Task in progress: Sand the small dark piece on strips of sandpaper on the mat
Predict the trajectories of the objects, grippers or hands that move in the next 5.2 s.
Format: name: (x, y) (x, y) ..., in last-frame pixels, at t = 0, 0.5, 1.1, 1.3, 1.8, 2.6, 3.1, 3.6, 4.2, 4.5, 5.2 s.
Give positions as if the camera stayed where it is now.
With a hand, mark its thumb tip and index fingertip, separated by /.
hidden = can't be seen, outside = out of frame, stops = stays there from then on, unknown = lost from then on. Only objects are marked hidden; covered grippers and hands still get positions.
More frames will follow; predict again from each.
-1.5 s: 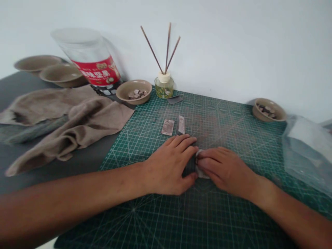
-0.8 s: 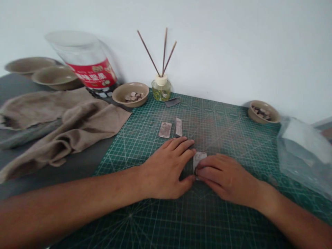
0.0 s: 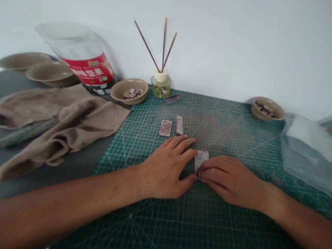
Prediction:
small dark piece: (199, 174) (198, 157) (201, 167) (201, 152) (203, 169) (200, 170) (200, 157) (207, 164) (213, 170) (201, 171) (203, 155)
right hand: (207, 179)/(202, 178) (206, 165)/(202, 165) (205, 169)/(200, 170) (206, 160)/(203, 160) (206, 170)/(202, 172) (206, 172)/(201, 173) (208, 165)/(204, 165) (211, 170)/(207, 172) (218, 178)/(216, 179) (208, 177)/(204, 178) (205, 162)/(202, 163)

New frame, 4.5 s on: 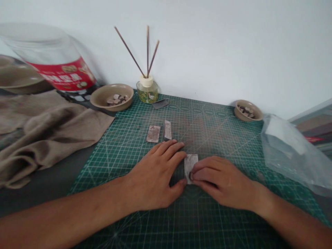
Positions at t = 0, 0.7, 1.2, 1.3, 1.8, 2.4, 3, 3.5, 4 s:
small dark piece: (191, 176) (192, 159) (189, 168) (186, 163) (192, 155) (187, 175) (193, 169) (186, 168) (193, 156)
right hand: (198, 181)/(194, 182) (195, 166)/(193, 167) (193, 172)/(189, 173) (192, 168)/(188, 168) (195, 162)/(193, 162) (195, 177)/(191, 178) (195, 173)/(193, 175) (194, 173)/(190, 173) (197, 166)/(194, 167)

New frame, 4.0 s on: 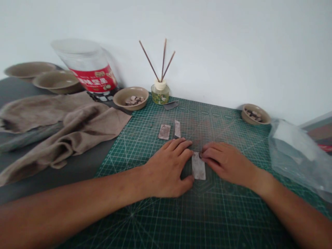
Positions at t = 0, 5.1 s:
left hand: (193, 178)/(195, 156) (198, 155)/(200, 146)
right hand: (204, 164)/(201, 164) outside

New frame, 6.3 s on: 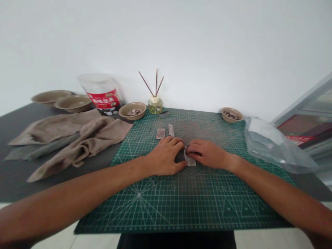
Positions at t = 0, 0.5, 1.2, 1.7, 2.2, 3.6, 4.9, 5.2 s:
small dark piece: (187, 151) (188, 150) (189, 155) (186, 159) (188, 153) (191, 157) (188, 161) (189, 161)
right hand: (189, 154)/(186, 155) (190, 155)/(190, 156) (192, 159)/(190, 161) stops

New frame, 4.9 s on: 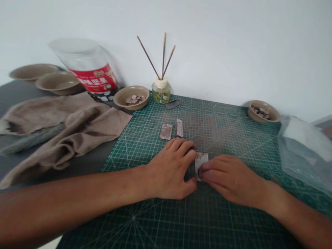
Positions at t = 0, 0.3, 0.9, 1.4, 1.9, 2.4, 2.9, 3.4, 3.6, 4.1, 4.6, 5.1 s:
small dark piece: (200, 173) (200, 172) (201, 170) (202, 150) (199, 171) (200, 156) (197, 170) (204, 158) (198, 156) (204, 168) (199, 153) (201, 170)
right hand: (205, 174)/(200, 174) (206, 171)/(201, 171) (205, 170)/(202, 171) (207, 161)/(204, 161) (205, 171)/(201, 172) (205, 167)/(202, 168) (206, 171)/(202, 173) (207, 168)/(204, 169) (207, 163)/(203, 164) (205, 171)/(203, 173) (206, 163)/(203, 164) (204, 170)/(201, 172)

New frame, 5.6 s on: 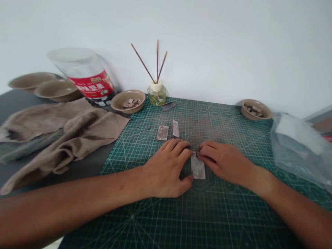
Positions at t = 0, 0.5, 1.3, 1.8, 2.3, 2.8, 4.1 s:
small dark piece: (198, 154) (199, 170) (200, 161) (195, 157) (198, 171) (200, 153) (198, 155)
right hand: (203, 163)/(201, 163) (203, 171)/(200, 171) (205, 166)/(202, 168) (200, 163)/(197, 163) (202, 170)/(201, 172) (203, 162)/(202, 162) (202, 164)/(202, 165)

